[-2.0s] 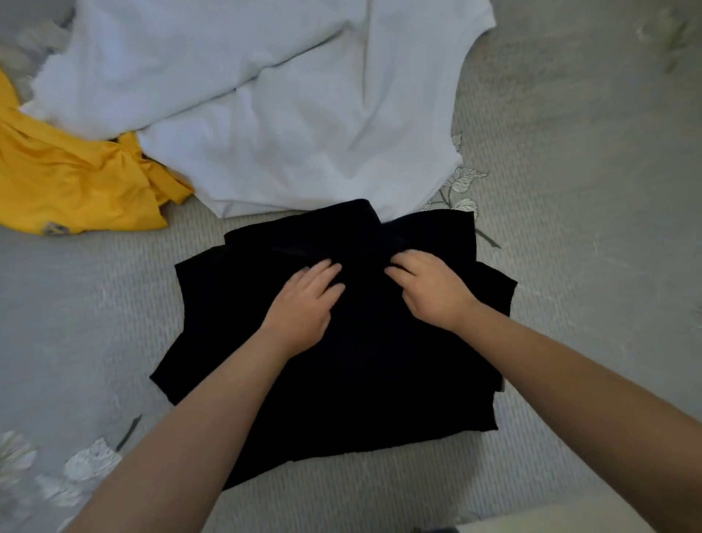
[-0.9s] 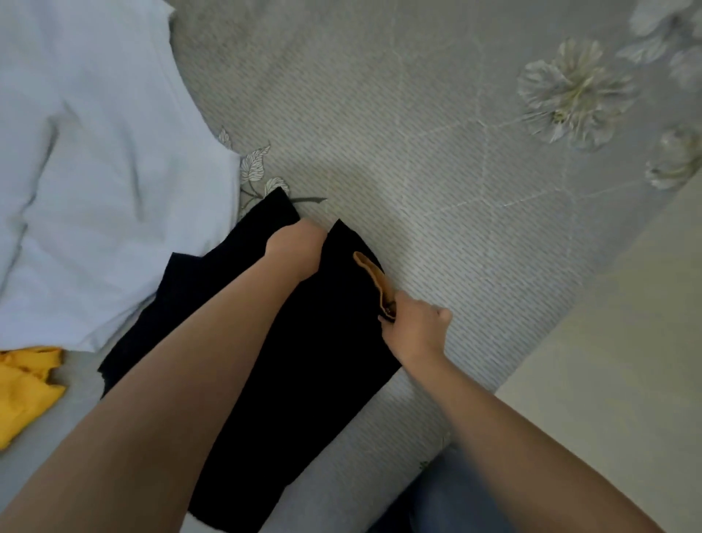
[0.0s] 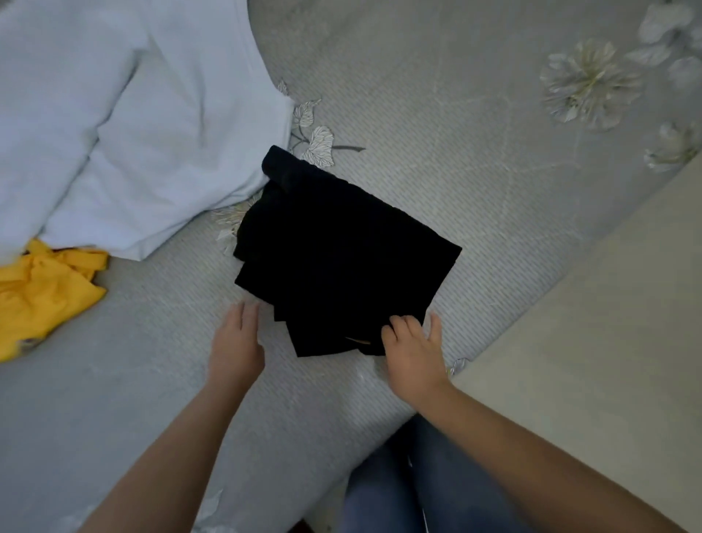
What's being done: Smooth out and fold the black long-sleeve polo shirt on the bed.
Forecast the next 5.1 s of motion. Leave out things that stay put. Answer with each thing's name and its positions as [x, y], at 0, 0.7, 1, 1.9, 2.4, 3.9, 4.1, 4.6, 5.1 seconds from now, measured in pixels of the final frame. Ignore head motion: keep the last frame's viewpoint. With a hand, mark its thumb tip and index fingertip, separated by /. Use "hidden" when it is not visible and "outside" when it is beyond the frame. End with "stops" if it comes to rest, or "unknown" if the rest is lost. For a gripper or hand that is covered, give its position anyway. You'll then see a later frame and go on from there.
black long-sleeve polo shirt: [338, 262] [326, 250] [328, 234] outside hidden hidden hidden hidden outside
left hand: [248, 353]/[248, 314] [326, 312]/[322, 267] [318, 270]/[329, 235] outside unknown
right hand: [390, 366]/[389, 331] [369, 331]/[362, 281] [398, 298]/[385, 250] unknown

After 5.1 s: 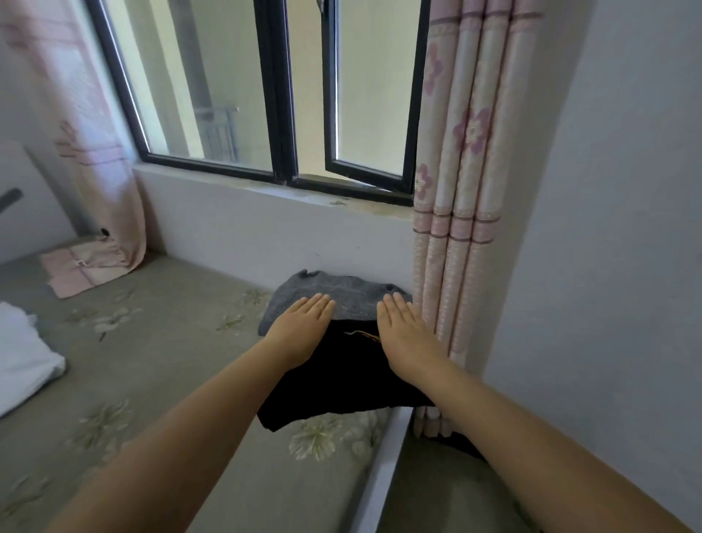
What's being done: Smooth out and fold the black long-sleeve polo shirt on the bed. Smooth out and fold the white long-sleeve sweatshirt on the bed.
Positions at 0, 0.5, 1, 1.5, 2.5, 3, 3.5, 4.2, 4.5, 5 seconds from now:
black long-sleeve polo shirt: [346, 371] [345, 261] [341, 276] [349, 274] hidden hidden hidden hidden hidden hidden
left hand: [316, 321]/[334, 289] [323, 235]/[331, 220] [324, 329]/[324, 314] [294, 334]/[285, 330] unknown
right hand: [390, 327]/[381, 290] [371, 239]/[362, 218] [353, 319]/[346, 301] [315, 306]/[301, 296] unknown

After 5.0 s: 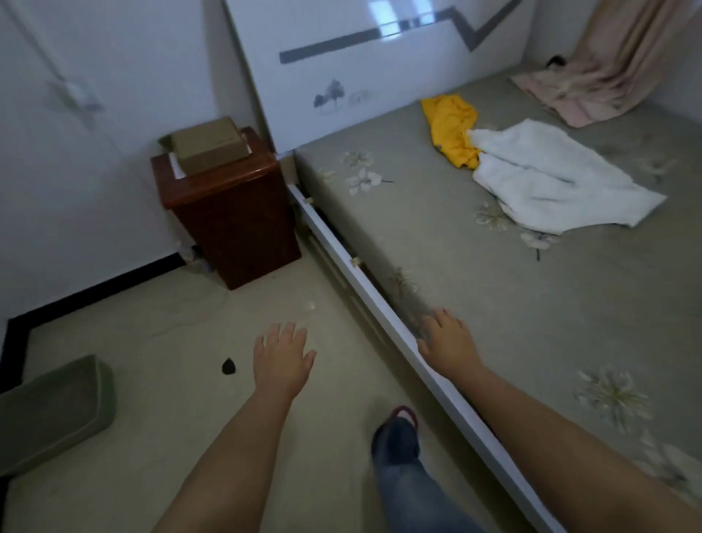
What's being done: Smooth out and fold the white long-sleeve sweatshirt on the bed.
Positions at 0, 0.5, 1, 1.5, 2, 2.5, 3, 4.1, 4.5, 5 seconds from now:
white long-sleeve sweatshirt: [554, 178] [554, 178] [554, 178] [522, 193] [523, 190] [512, 227] [510, 240] [545, 130] [516, 126] [465, 189]
left hand: [315, 345]/[304, 322] [401, 203]/[400, 192] [457, 191]/[463, 186] [462, 214]/[464, 212] [481, 216]/[484, 212] [467, 217]/[459, 222] [494, 228]/[495, 220] outside outside outside
right hand: [418, 336]/[422, 313] [499, 245]/[506, 242] [502, 229]/[506, 233] [524, 229]/[529, 230] [495, 252]/[490, 256] [558, 292]/[558, 294] [530, 325]/[534, 323] outside outside outside

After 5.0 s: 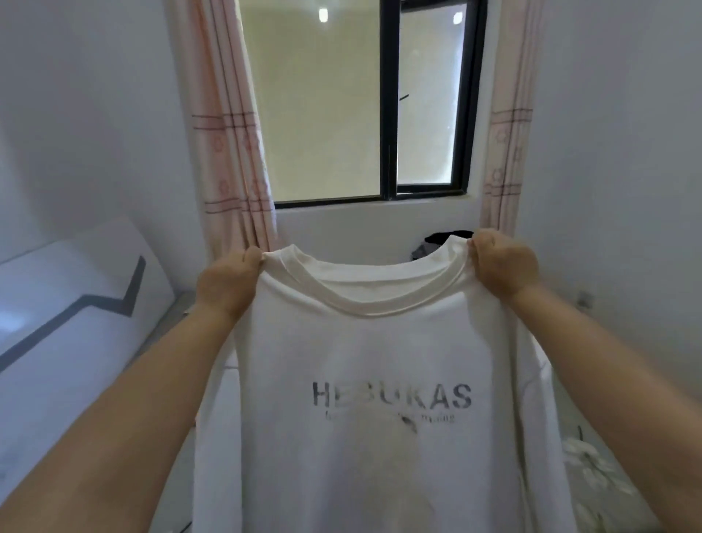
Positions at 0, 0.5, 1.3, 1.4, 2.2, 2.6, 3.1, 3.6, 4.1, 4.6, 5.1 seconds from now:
white long-sleeve sweatshirt: [384, 451] [381, 378] [368, 402] [367, 406] [369, 408] [370, 411] [374, 405] [411, 387] [418, 380] [378, 414] [371, 406]
left hand: [248, 271]/[245, 271] [306, 289]/[301, 297] [351, 424]/[345, 411] [353, 435]/[344, 424] outside/[340, 530] outside [391, 470]/[388, 452] [446, 424]/[434, 409] [435, 422]/[429, 410] [319, 459]/[312, 454] [361, 414]/[363, 396]
right hand: [474, 239]/[484, 251] [423, 275]/[432, 284] [404, 424]/[404, 412] [409, 433]/[412, 422] [463, 529]/[434, 504] [440, 513]/[448, 510] [486, 460]/[490, 466] [536, 384]/[532, 390] [526, 371]/[527, 372] [417, 451]/[409, 445] [425, 427]/[414, 426]

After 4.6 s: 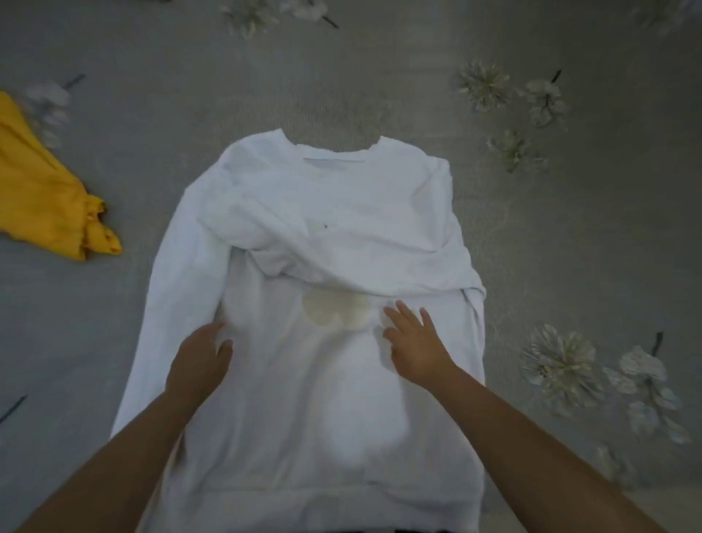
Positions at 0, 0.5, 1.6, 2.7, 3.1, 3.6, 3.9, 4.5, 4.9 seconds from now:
white long-sleeve sweatshirt: [335, 324] [335, 312] [346, 286] [340, 301] [336, 298] [335, 291] [332, 290] [324, 310] [303, 305]
left hand: [224, 346]/[217, 326] [314, 267]/[323, 233] [332, 250]/[325, 256] [252, 261]/[236, 257] [232, 214]/[225, 223] [234, 223]/[188, 208] [214, 194]/[203, 201] [215, 333]/[169, 308] [25, 327]/[19, 322]
right hand: [397, 351]/[387, 334] [422, 303]/[403, 289] [447, 224]/[460, 203] [442, 254]/[439, 246] [402, 204]/[400, 202] [383, 220]/[395, 187] [384, 253]/[384, 260] [333, 298]/[352, 296] [295, 359]/[292, 335]

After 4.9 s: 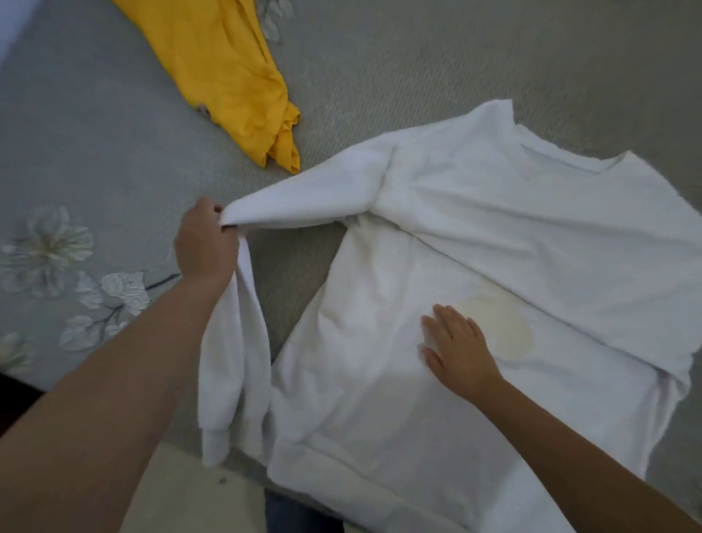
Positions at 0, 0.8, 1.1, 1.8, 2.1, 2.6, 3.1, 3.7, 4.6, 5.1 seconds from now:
white long-sleeve sweatshirt: [483, 319] [394, 311] [397, 317] [476, 339] [494, 339] [498, 321] [505, 306] [490, 291] [473, 316] [446, 347]
left hand: [219, 219]/[212, 211] [168, 291]/[178, 263] [131, 301]/[132, 270] [366, 251]/[372, 202] [429, 280]/[437, 233] [422, 205]/[418, 198] [429, 144]/[428, 143] [390, 120]/[379, 113] [449, 338]/[433, 290] [358, 513]/[335, 453]
right hand: [430, 361]/[433, 335] [185, 359]/[220, 289] [199, 394]/[221, 341] outside [638, 382]/[659, 375] [641, 295]/[635, 291] [669, 260]/[661, 272] [644, 256]/[641, 254] [517, 335]/[534, 309] outside/[455, 514]

